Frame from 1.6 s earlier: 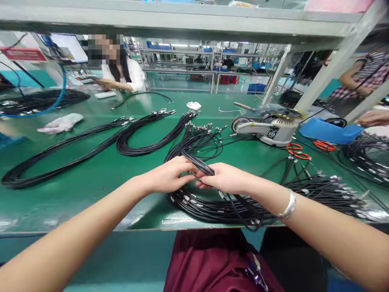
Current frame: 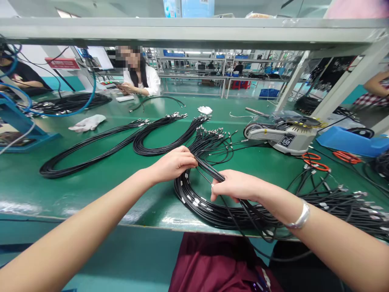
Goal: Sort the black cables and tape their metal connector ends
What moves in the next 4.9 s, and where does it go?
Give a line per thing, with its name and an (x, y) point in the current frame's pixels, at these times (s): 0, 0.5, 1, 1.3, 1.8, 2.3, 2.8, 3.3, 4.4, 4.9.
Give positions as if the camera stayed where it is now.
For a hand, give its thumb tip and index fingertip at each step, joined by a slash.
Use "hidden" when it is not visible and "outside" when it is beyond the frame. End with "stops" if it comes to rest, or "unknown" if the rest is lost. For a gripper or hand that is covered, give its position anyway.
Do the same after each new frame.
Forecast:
bunch of black cables: (224, 180) (219, 181) (218, 179) (216, 183) (215, 189) (220, 184) (273, 151) (285, 128) (355, 113) (360, 104)
single black cable: hidden hidden hidden hidden hidden (205, 218) (214, 221) (217, 228) (222, 177) (224, 180)
left hand: (194, 166)/(197, 168) (209, 175)/(207, 183) (206, 170)/(202, 176) (178, 178)/(175, 182) (189, 195)/(181, 206) (195, 182)/(188, 194) (186, 183)/(188, 176) (186, 188)/(186, 178) (169, 145)/(178, 141) unknown
right hand: (216, 192)/(216, 197) (205, 187)/(206, 193) (206, 181)/(204, 190) (204, 188)/(202, 193) (202, 191)/(202, 195) (206, 190)/(203, 189) (252, 155)/(245, 157) (267, 133)/(261, 136) (322, 125)/(316, 129) (332, 115)/(326, 119)

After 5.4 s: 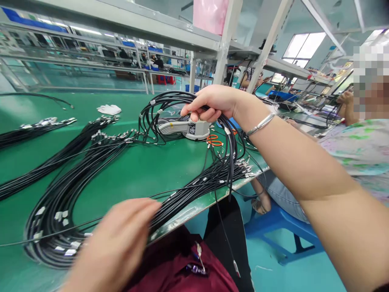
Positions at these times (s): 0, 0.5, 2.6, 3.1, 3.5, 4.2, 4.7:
bunch of black cables: (199, 103) (205, 108) (135, 211) (128, 224) (128, 222) (126, 224) (121, 234)
single black cable: (91, 222) (135, 204) (112, 216) (86, 225) (86, 220) hidden hidden
left hand: (139, 227)/(144, 213) (221, 181)/(222, 184) (93, 218)/(97, 222) (17, 273)/(52, 253) unknown
right hand: (188, 112)/(185, 115) (193, 118)/(190, 122) (118, 222)/(129, 230) (110, 232)/(121, 236) (106, 232)/(116, 242) (105, 233)/(119, 242) (99, 262)/(106, 252)

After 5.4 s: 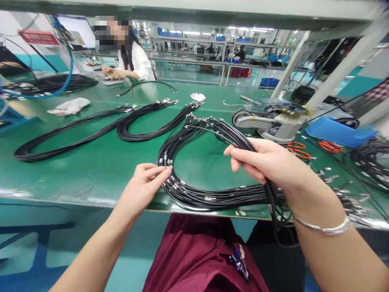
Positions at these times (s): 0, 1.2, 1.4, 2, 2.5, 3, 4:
bunch of black cables: (250, 150) (319, 129) (331, 129) (227, 186) (290, 163) (290, 163) (223, 164)
single black cable: (179, 204) (211, 191) (217, 202) (180, 215) (182, 217) (144, 200) (172, 201)
left hand: (170, 170)/(169, 171) (201, 169)/(206, 174) (203, 176)/(209, 178) (197, 220)/(195, 201) (154, 152)/(158, 151) (167, 159)/(170, 164) (189, 164)/(190, 164)
right hand: (230, 153)/(227, 159) (291, 136)/(282, 140) (296, 136)/(288, 139) (208, 182)/(208, 192) (273, 164)/(263, 187) (273, 160)/(263, 171) (209, 159)/(207, 162)

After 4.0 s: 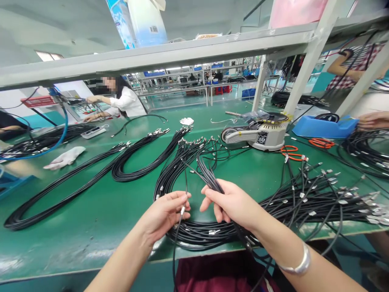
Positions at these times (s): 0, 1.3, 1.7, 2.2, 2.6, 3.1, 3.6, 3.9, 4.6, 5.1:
bunch of black cables: (220, 191) (222, 207) (224, 204) (215, 199) (217, 201) (217, 203) (223, 203) (224, 199) (217, 206) (207, 221)
single black cable: (175, 247) (206, 232) (202, 197) (194, 182) hidden hidden hidden hidden hidden hidden
single black cable: hidden hidden hidden hidden (175, 247) (178, 250) (179, 242) (183, 247) (191, 265) (206, 281)
left hand: (188, 197)/(189, 196) (191, 163)/(192, 162) (167, 164)/(167, 166) (166, 221)/(156, 236) (165, 219)/(162, 226) (166, 232)/(169, 221) (156, 193)/(158, 191) (162, 189)/(164, 188) (171, 238)/(176, 240) (192, 237)/(205, 234)
right hand: (205, 190)/(204, 193) (205, 194)/(198, 199) (207, 204)/(200, 209) (205, 209)/(204, 207) (206, 207)/(204, 207) (203, 206)/(201, 210) (208, 207)/(206, 212) (207, 201)/(205, 204) (201, 210)/(200, 215) (193, 228)/(192, 232)

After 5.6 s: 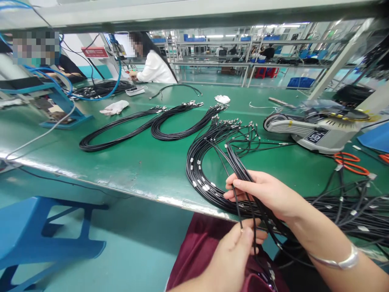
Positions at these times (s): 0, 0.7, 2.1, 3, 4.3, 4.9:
bunch of black cables: (248, 182) (247, 180) (260, 175) (282, 169) (264, 178) (255, 183)
single black cable: hidden hidden hidden (218, 209) (239, 167) (234, 165)
left hand: (249, 222)/(260, 222) (191, 180)/(186, 187) (250, 237)/(255, 227) (205, 174)/(203, 172) unknown
right hand: (230, 182)/(229, 184) (232, 182)/(230, 183) (244, 165)/(239, 171) (261, 167)/(252, 167) (248, 171)/(239, 171) (236, 179)/(234, 181)

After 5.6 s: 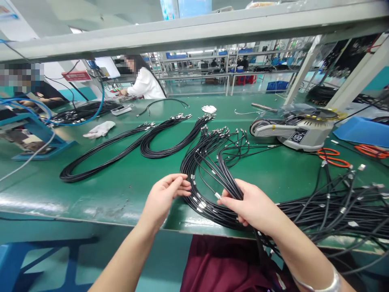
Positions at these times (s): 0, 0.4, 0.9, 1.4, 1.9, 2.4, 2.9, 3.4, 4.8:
single black cable: hidden hidden hidden hidden hidden hidden (222, 223) (236, 210) hidden
left hand: (189, 177)/(190, 177) (212, 189)/(215, 188) (214, 189)/(216, 188) (222, 196)/(222, 190) (185, 179)/(184, 182) (198, 173)/(194, 174) (224, 185)/(224, 180) (208, 154)/(211, 156) (193, 181)/(195, 180)
right hand: (221, 200)/(227, 199) (223, 204)/(226, 202) (226, 205)/(227, 200) (229, 195)/(228, 195) (225, 191)/(231, 200) (227, 191)/(234, 205) (223, 196)/(224, 195) (228, 195)/(225, 187) (223, 204)/(228, 197)

